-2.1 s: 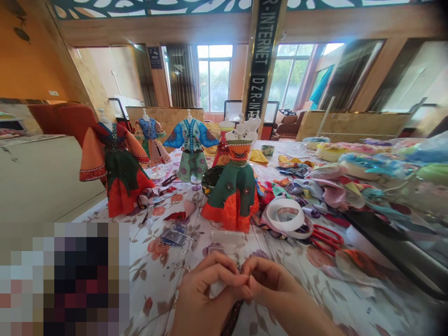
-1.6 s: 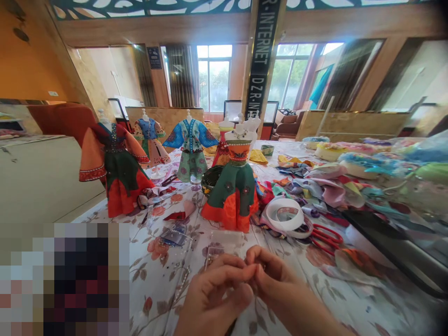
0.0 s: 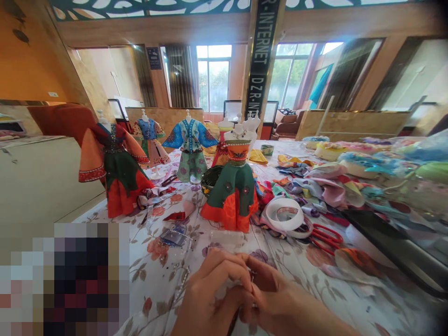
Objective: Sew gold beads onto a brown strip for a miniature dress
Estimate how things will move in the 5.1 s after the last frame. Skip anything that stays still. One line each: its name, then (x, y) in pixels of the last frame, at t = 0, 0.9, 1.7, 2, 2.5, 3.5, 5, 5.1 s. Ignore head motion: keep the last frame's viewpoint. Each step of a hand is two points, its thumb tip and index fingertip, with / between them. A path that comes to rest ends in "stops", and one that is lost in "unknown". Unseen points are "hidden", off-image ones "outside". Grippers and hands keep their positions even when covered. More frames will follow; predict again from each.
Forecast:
brown fabric strip: (234, 320) (233, 321) (245, 286) (245, 290) (241, 296) (243, 290) (255, 284) (256, 281)
left hand: (238, 283)/(251, 297) (234, 278)/(245, 295) (257, 288)/(253, 260) (264, 307)/(263, 263) (275, 318)/(265, 259) (270, 311)/(270, 271) unknown
right hand: (251, 300)/(234, 266) (259, 274)/(236, 262) (259, 263)/(264, 265) (262, 255)/(268, 259) (271, 255)/(272, 260) (266, 260)/(268, 272) (274, 268)/(261, 269) (272, 265)/(261, 265)

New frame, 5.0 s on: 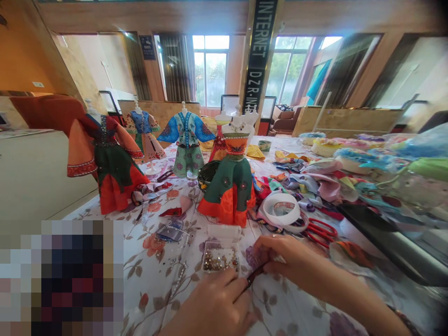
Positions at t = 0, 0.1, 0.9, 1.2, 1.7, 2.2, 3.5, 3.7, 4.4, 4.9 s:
right hand: (271, 262)/(258, 263) (268, 259)/(258, 259) (255, 269)/(255, 279) (255, 273)/(255, 280) (255, 273)/(253, 280) (255, 276)/(254, 282) (258, 274)/(253, 279) (259, 274)/(255, 279) (257, 274)/(251, 274) (255, 269)/(251, 274)

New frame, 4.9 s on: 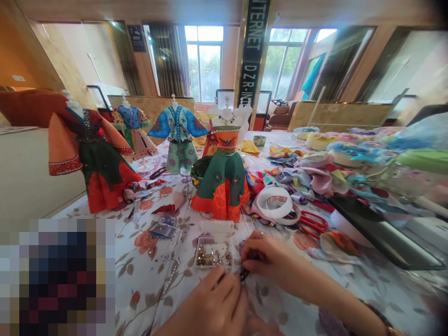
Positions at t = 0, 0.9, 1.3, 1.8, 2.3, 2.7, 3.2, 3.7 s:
brown fabric strip: (243, 276) (240, 280) (234, 296) (236, 293) (238, 283) stops
white tape roll: (274, 202) (274, 202) (274, 202) (274, 202) (274, 202) (273, 203) (274, 190) (236, 220)
left hand: (254, 312)/(243, 294) (252, 307)/(243, 298) (234, 268)/(214, 282) (210, 259)/(202, 273) (220, 259)/(210, 275) (233, 271)/(216, 275) (234, 268)/(224, 276) (251, 289)/(224, 273)
right hand: (248, 263)/(244, 268) (247, 267)/(242, 272) (243, 263)/(242, 273) (246, 242)/(247, 259) (290, 199)/(280, 195) (278, 212)/(270, 208) (273, 205)/(273, 199) (247, 248)/(239, 249)

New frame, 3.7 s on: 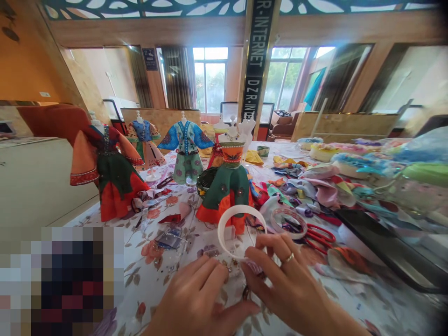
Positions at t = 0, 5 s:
white tape roll: (242, 232) (217, 263)
right hand: (253, 261)/(245, 261) (253, 260)/(267, 242)

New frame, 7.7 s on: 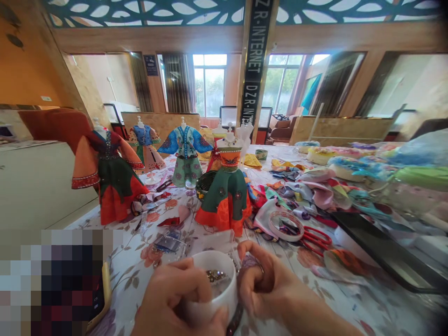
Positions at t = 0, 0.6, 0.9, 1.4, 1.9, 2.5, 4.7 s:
white tape roll: (209, 285) (208, 275) (208, 269) (220, 258) (274, 206) (286, 219) (288, 223)
clear plastic box of gold beads: (217, 266) (217, 266) (217, 266) (217, 266) (217, 266) (217, 266) (229, 268)
right hand: (247, 311)/(243, 263) (257, 246)/(250, 234) (265, 231)/(254, 228) (254, 256)/(242, 262) (281, 226)/(280, 227) (284, 225)/(277, 220) (242, 258)/(245, 273)

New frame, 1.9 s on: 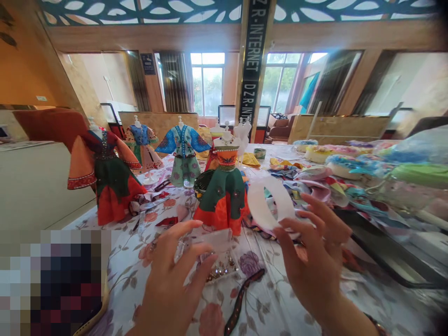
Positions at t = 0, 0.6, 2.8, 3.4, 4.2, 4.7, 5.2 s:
white tape roll: (271, 204) (283, 217) (285, 221) stops
clear plastic box of gold beads: (221, 259) (221, 259) (227, 266) (224, 267) (220, 254) (220, 249) (220, 249)
left hand: (204, 249)/(211, 251) (205, 257)/(213, 250) (214, 259)/(227, 254) unknown
right hand: (278, 224)/(277, 225) (281, 223)/(275, 218) (240, 257)/(243, 272) (237, 258)/(238, 270) (248, 245)/(246, 250) (237, 254)/(232, 251) (239, 254)/(235, 245)

